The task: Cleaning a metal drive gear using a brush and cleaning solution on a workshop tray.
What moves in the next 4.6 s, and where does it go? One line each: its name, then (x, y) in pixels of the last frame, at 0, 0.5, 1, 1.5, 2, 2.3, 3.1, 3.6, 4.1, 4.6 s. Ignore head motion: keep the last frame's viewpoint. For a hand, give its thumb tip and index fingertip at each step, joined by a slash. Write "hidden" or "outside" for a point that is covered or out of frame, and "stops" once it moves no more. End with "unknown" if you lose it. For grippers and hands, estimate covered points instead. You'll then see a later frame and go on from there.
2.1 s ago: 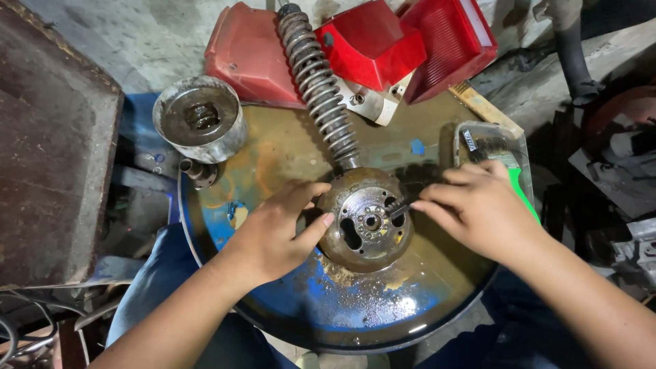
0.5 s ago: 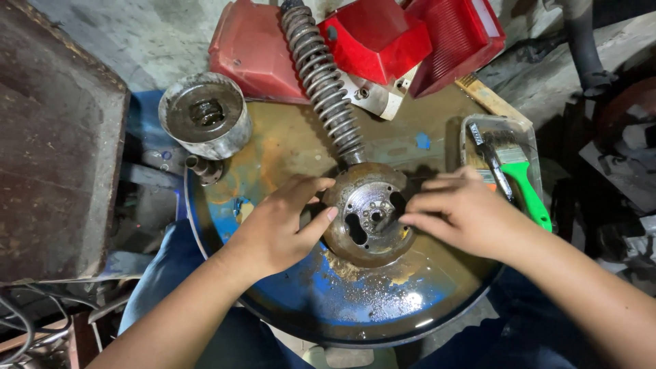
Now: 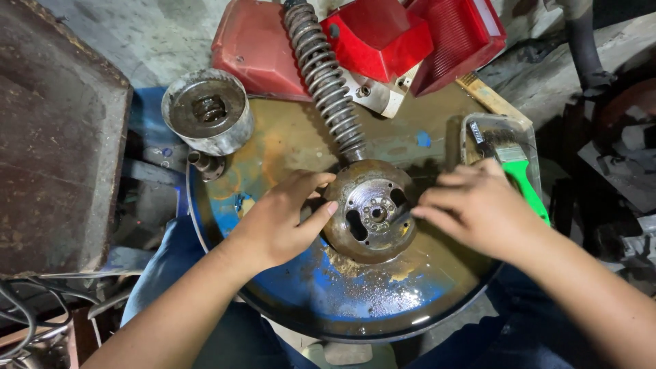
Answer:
small dark wire brush: (402, 216) (393, 254) (400, 224) (394, 246) (405, 216) (399, 220) (388, 212) (398, 241) (403, 228) (400, 237)
left hand: (331, 205)/(332, 178) (315, 186)/(303, 156) (323, 183)/(314, 192) (326, 196)/(323, 193) (319, 184)/(322, 188) (323, 177)/(326, 186) (331, 188)/(330, 196) (329, 191)/(330, 197) (329, 191)/(330, 196) (327, 194)/(330, 191)
right hand: (418, 218)/(425, 216) (407, 244)/(412, 243) (416, 224)/(423, 222) (408, 234)/(414, 233) (421, 220)/(427, 217) (413, 219)/(422, 217) (403, 209)/(423, 218) (404, 236)/(419, 227) (411, 235)/(424, 227) (408, 232)/(418, 227)

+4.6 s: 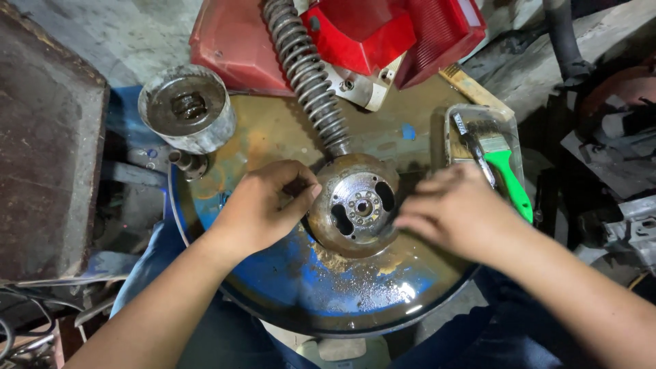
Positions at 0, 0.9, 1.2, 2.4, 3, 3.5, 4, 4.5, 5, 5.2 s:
small dark wire brush: (387, 231) (384, 222) (383, 227) (385, 223) (396, 210) (392, 248) (401, 237) (413, 213) (387, 252) (406, 231)
left hand: (313, 190)/(316, 187) (308, 180)/(281, 221) (315, 184)/(308, 191) (324, 196)/(326, 192) (325, 198)/(327, 192) (320, 192)/(326, 192) (319, 191)/(321, 192) stops
right hand: (396, 226)/(405, 220) (395, 218)/(405, 217) (392, 226)/(400, 221) (397, 224)/(406, 219) (402, 216)/(413, 212) (401, 241)/(407, 234) (408, 235)/(417, 225) (420, 218)/(428, 211) (402, 249)/(411, 246) (416, 240)/(420, 235)

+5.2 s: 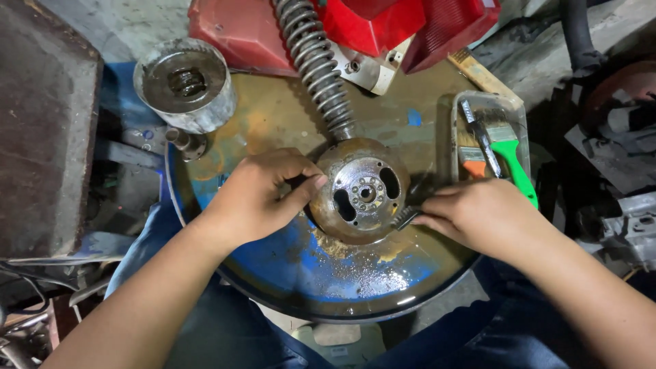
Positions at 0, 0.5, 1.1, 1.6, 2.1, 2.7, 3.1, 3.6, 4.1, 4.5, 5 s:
small dark wire brush: (407, 218) (394, 238) (403, 224) (404, 222) (384, 239) (390, 235) (391, 236) (408, 221) (397, 232) stops
left hand: (318, 173)/(322, 175) (317, 172)/(321, 172) (322, 172)/(323, 170) (322, 172)/(325, 169) (322, 171)/(325, 169) (322, 173)/(324, 173) (319, 172)/(318, 176) (317, 178)/(320, 173) (326, 180)/(325, 149) stops
right hand: (416, 228)/(421, 224) (411, 236)/(420, 234) (414, 228)/(430, 227) (412, 226)/(430, 223) (393, 237)/(413, 236) (400, 238)/(425, 235) (398, 240)/(426, 236) (407, 234)/(434, 226) (404, 241)/(429, 226) (405, 237)/(430, 221) (404, 234)/(426, 219)

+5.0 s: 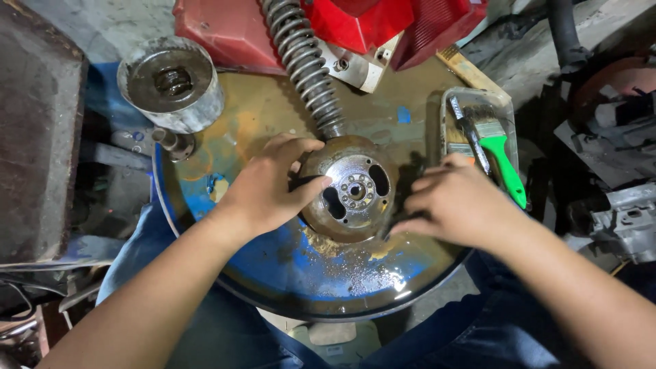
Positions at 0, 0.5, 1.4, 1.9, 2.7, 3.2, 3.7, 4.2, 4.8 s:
small dark wire brush: (387, 230) (400, 212) (364, 243) (375, 238) (370, 241) (375, 238) (371, 243) (350, 246) (349, 245)
right hand: (396, 231)/(418, 216) (403, 221)/(425, 206) (371, 246)/(403, 241) (384, 239)/(411, 239) (376, 242)/(408, 244) (384, 243)/(414, 249) (384, 245)/(414, 257) (367, 249)/(397, 260) (357, 253)/(392, 273)

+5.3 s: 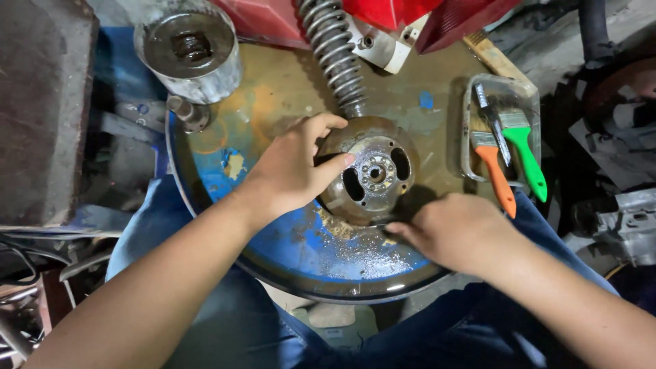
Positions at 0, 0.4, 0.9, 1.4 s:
small dark wire brush: (382, 223) (396, 218) (425, 182) (414, 205)
right hand: (391, 229)/(421, 245) (406, 219)/(427, 211) (429, 195)/(449, 180) (420, 205)/(441, 191)

